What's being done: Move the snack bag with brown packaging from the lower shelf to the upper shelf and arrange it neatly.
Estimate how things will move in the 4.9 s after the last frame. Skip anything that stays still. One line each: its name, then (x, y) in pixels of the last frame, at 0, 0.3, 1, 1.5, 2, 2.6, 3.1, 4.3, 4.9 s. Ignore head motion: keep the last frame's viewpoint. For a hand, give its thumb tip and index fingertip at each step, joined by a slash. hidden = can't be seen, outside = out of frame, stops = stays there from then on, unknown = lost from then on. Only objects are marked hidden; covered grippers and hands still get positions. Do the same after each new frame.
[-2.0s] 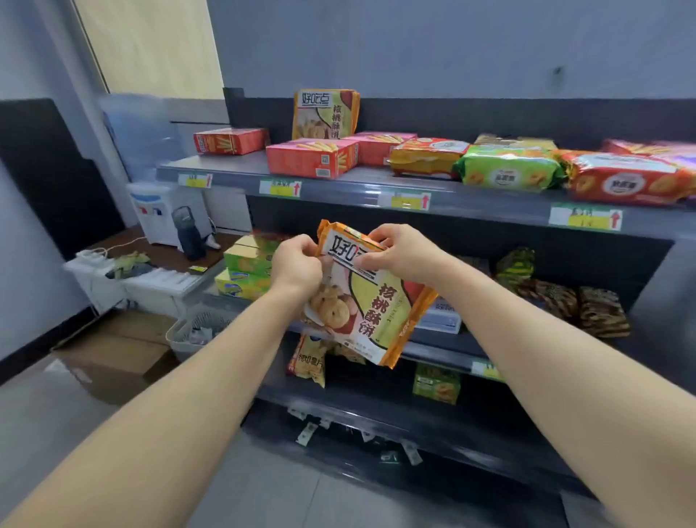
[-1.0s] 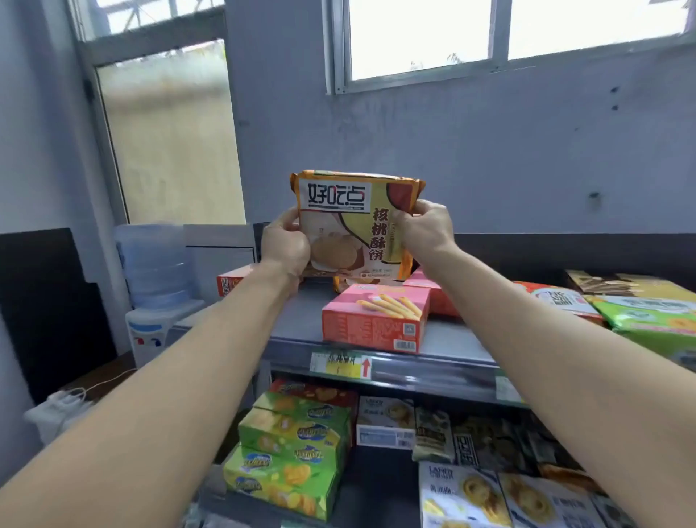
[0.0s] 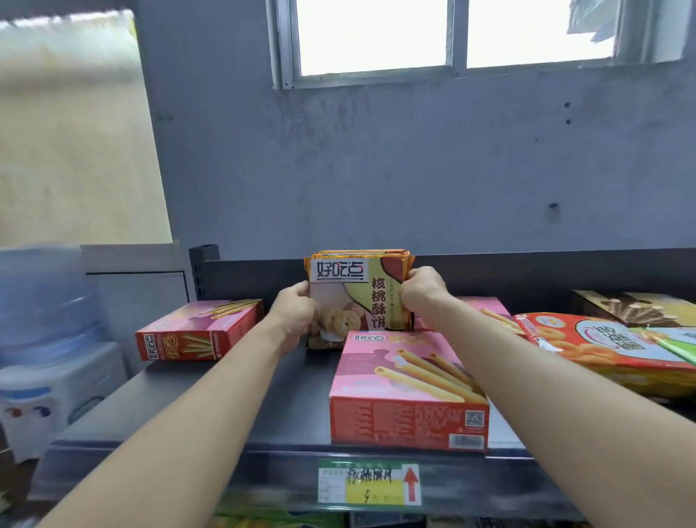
brown-orange walnut cookie bag: (599, 502) (599, 502) (599, 502) (599, 502) (599, 502) (610, 494) (604, 498) outside outside
left hand: (313, 314)/(332, 289) (307, 310)/(320, 291) (526, 456)/(555, 446) outside outside outside outside outside outside
right hand: (406, 290)/(393, 292) (413, 283)/(399, 280) (541, 408)/(518, 394) outside outside outside outside/(671, 526) outside outside

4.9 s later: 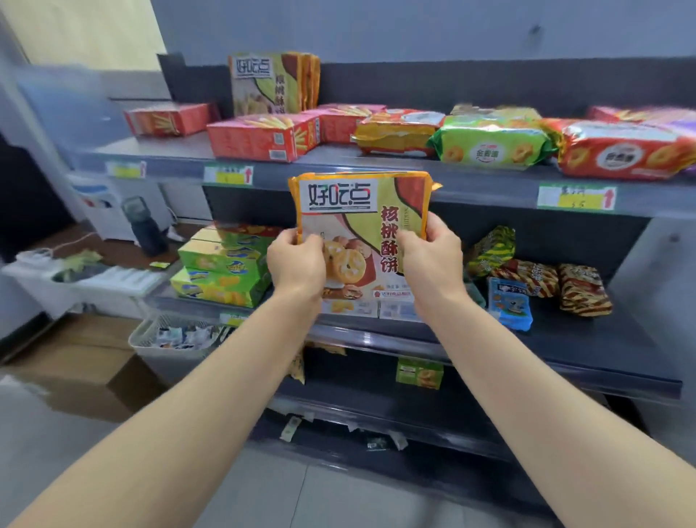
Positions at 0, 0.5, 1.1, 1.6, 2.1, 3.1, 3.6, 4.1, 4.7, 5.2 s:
brown-orange walnut cookie bag: (362, 237) (230, 51) (216, 49) (229, 69) (260, 97) (255, 89) stops
left hand: (315, 237)/(324, 233) (166, 43)/(170, 44) (170, 39)/(171, 33) (199, 68)/(199, 60) (226, 104)/(231, 95) (239, 107)/(239, 109) (238, 109)/(242, 109) (214, 111)/(217, 107) (305, 125)/(312, 120) (374, 241)/(381, 239)
right hand: (403, 227)/(393, 210) (251, 40)/(248, 17) (227, 39)/(242, 35) (244, 56)/(245, 52) (289, 88)/(286, 93) (299, 99)/(300, 102) (267, 90)/(265, 97) (246, 91)/(229, 92) (346, 125)/(330, 127) (402, 240)/(393, 239)

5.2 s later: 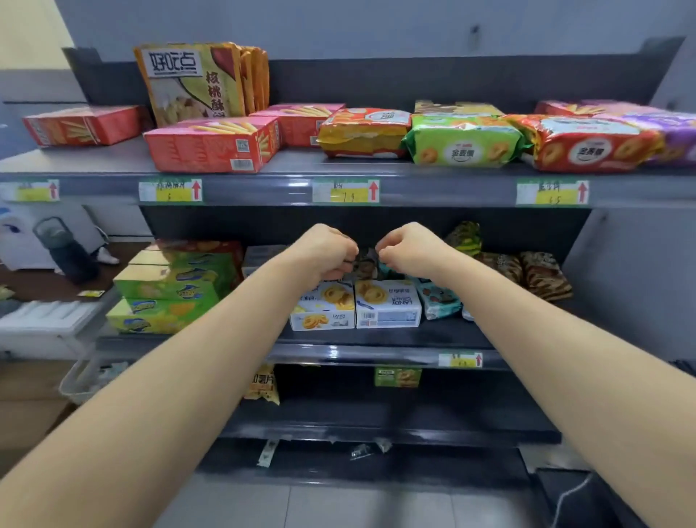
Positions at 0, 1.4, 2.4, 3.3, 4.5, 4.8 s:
brown-orange walnut cookie bag: (365, 265) (352, 265) (329, 263) (268, 301) (67, 62) (103, 92)
left hand: (353, 254)/(361, 252) (338, 275)/(341, 272) (333, 270)/(334, 268) (237, 320)/(236, 300) (10, 59)/(0, 36) (66, 95)/(59, 79)
right hand: (384, 251)/(372, 249) (376, 269)/(383, 268) (354, 266)/(356, 269) (300, 285)/(305, 276) (102, 80)/(132, 46) (139, 103)/(163, 65)

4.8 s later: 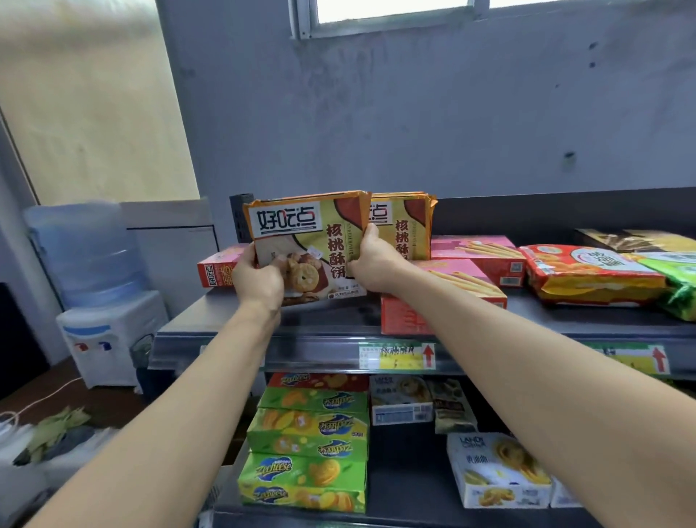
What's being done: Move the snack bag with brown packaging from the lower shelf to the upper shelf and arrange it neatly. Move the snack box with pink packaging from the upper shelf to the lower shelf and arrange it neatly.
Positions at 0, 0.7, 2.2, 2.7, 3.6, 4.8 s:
brown-orange walnut cookie bag: (309, 248) (380, 254) (379, 251) (379, 251) (379, 251) hidden
pink egg roll box: (446, 292) (521, 291) (500, 294) (519, 297) (606, 276) outside
left hand: (281, 255)/(273, 239) (346, 259)/(344, 242) (464, 277)/(467, 287) (474, 279)/(474, 284) (533, 319)/(510, 280) outside
right hand: (356, 260)/(373, 222) (434, 263)/(437, 244) (545, 275)/(553, 275) (560, 267)/(562, 278) (681, 295)/(675, 282) outside

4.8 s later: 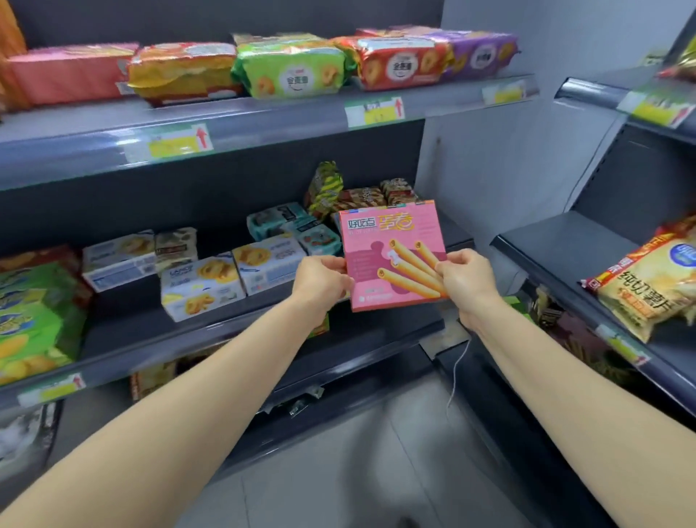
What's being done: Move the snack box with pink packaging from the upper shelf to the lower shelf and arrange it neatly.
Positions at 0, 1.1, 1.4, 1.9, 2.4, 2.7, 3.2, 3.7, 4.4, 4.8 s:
pink egg roll box: (394, 256) (386, 186) (385, 175) (379, 173) (328, 179) (316, 179) (316, 181) (308, 183) (317, 193) (319, 192)
green and yellow striped snack bag: (323, 188) (323, 188) (323, 188) (323, 188) (275, 193) (268, 194) (265, 199) (251, 202) (258, 203) (265, 207)
left hand: (353, 283)/(349, 269) (358, 206)/(350, 197) (363, 194)/(353, 185) (369, 192)/(353, 180) (318, 205)/(302, 187) (306, 210)/(289, 191) (306, 209)/(291, 192) (289, 210)/(281, 190) (302, 217)/(300, 205) (299, 215)/(297, 206)
right hand: (441, 261)/(440, 253) (417, 200)/(416, 190) (408, 183)/(400, 181) (405, 176)/(390, 170) (353, 193)/(352, 184) (342, 194)/(344, 180) (344, 195)/(342, 185) (337, 200)/(326, 195) unknown

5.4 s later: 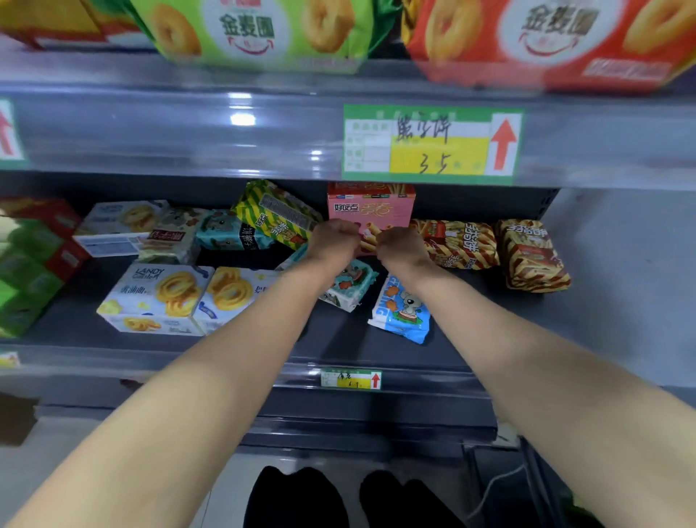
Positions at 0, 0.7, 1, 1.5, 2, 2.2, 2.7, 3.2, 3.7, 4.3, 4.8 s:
left hand: (357, 241)/(364, 235) (257, 349)/(269, 333) (99, 414)/(134, 378) unknown
right hand: (388, 238)/(375, 241) (296, 340)/(303, 307) (120, 400)/(154, 335) unknown

